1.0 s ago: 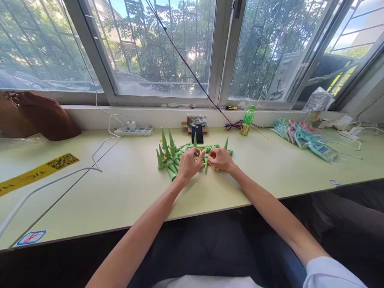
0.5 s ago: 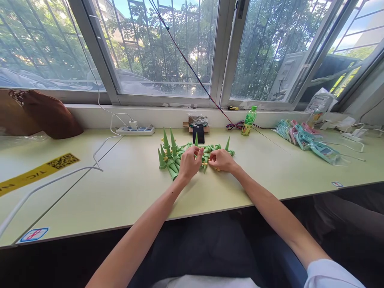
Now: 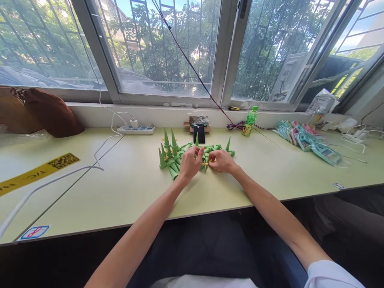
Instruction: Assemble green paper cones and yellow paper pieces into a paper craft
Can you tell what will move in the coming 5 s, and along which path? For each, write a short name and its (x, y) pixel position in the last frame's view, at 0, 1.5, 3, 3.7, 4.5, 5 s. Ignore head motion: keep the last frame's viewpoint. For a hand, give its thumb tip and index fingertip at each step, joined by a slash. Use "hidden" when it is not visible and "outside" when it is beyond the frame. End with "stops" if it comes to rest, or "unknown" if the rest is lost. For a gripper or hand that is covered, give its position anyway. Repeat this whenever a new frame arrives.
small yellow paper piece: (208, 161) (205, 152) (201, 154) (198, 149) (199, 151) (200, 152)
right hand: (211, 162)/(210, 163) (207, 151)/(207, 153) (202, 154)/(202, 158) (199, 150)/(199, 153) (200, 154)/(199, 153) (200, 154)/(198, 154)

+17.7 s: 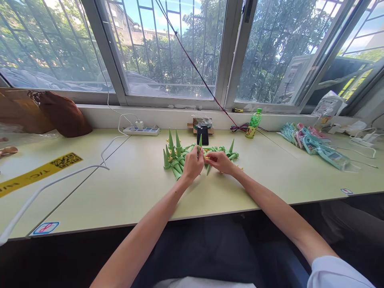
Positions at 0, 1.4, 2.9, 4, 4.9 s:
right hand: (203, 161)/(207, 163) (204, 162)/(213, 166) (203, 163)/(208, 166) (203, 162)/(213, 167) (202, 161)/(216, 164)

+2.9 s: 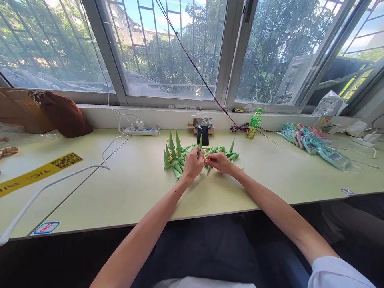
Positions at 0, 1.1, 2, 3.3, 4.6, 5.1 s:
right hand: (204, 163)/(209, 166) (203, 162)/(213, 167) (202, 161)/(216, 164) (202, 162)/(216, 165) (205, 160)/(205, 161) (205, 161)/(208, 163)

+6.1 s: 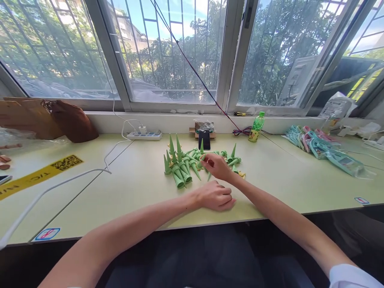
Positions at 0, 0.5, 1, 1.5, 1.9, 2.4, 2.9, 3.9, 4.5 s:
green paper cone with yellow trim: (200, 161) (169, 142) (162, 152) stops
plain green paper cone: hidden hidden hidden (206, 164) (206, 164) (206, 164) (207, 161) (206, 152) (199, 152)
left hand: (235, 200)/(222, 204) (230, 187)/(224, 195) (227, 185)/(227, 189) (228, 182)/(221, 191) (229, 184)/(221, 192) (223, 174)/(218, 185) (222, 171)/(216, 182) (211, 156)/(212, 158) (204, 152)/(203, 157)
right hand: (202, 161)/(204, 163) (168, 145)/(169, 147) (160, 148)/(164, 152) (183, 142)/(184, 143) (216, 150)/(216, 155) (212, 160)/(209, 159) (212, 161)/(209, 160) (213, 152)/(213, 149) (210, 155)/(210, 153)

